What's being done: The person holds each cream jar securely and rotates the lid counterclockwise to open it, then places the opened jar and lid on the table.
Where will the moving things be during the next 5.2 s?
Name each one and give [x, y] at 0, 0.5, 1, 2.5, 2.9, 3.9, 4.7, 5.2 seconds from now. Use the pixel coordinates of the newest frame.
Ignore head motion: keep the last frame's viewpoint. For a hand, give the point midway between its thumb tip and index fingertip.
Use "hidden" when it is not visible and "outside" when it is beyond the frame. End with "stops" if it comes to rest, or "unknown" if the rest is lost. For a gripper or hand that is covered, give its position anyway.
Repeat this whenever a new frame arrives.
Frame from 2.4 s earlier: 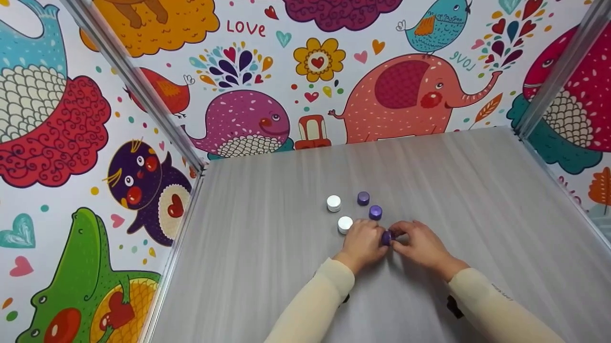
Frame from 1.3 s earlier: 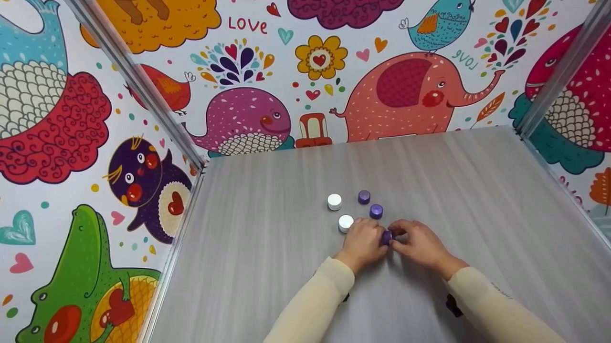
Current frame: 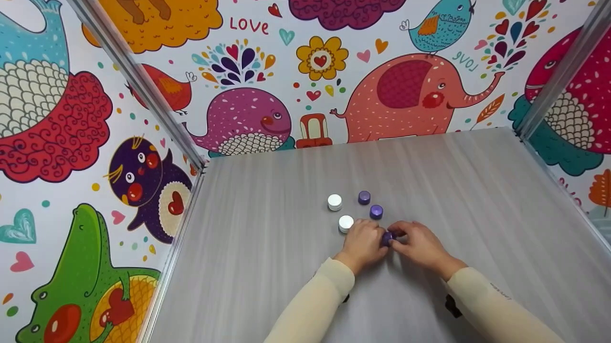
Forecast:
purple jar lid: [390, 237] [390, 237] [390, 237] [390, 238] [390, 237] [393, 235] [412, 230] [411, 231]
right hand: [389, 241] [388, 239] [388, 240] [389, 241] [388, 241] [392, 240] [408, 236] [410, 236]

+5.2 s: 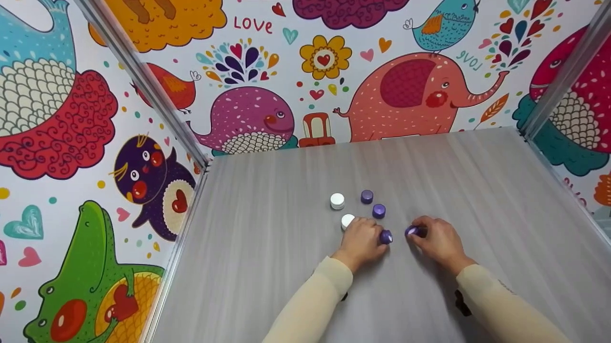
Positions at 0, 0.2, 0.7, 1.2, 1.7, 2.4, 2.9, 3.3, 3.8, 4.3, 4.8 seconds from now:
left hand: [382, 242] [382, 243] [382, 243] [386, 242] [392, 242] [392, 244] [392, 243] [392, 243] [386, 240] [374, 221] [376, 219]

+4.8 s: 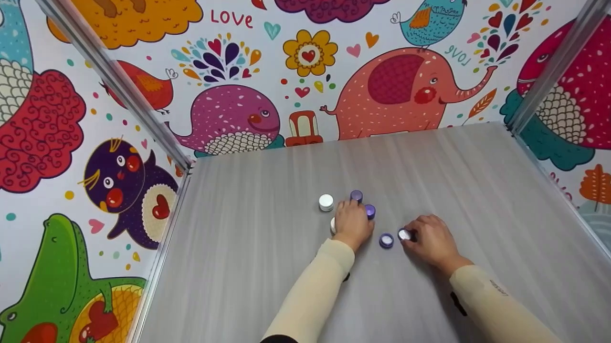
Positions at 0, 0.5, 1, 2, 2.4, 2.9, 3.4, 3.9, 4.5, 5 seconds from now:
purple cream jar: [369, 212] [369, 212] [369, 212] [371, 218] [371, 220] [371, 221] [373, 221] [375, 223] stops
purple jar lid: [369, 210] [370, 209] [369, 209] [373, 216] [373, 219] [373, 219] [374, 220] [379, 221] stops
left hand: [366, 220] [367, 219] [367, 218] [369, 223] [370, 226] [369, 226] [370, 226] [376, 229] stops
right hand: [405, 240] [405, 239] [405, 240] [406, 240] [406, 241] [407, 240] [397, 228] [379, 226] [382, 227] [382, 229]

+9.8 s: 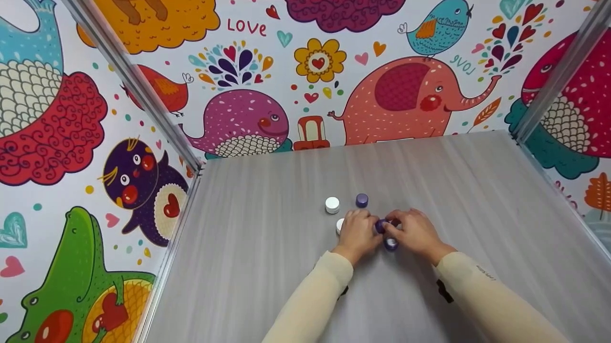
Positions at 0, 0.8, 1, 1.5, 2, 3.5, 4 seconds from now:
purple jar lid: [384, 224] [384, 224] [385, 224] [385, 224] [389, 222] [401, 221] [400, 222]
right hand: [384, 227] [384, 228] [384, 228] [384, 229] [388, 225] [401, 225] [401, 224]

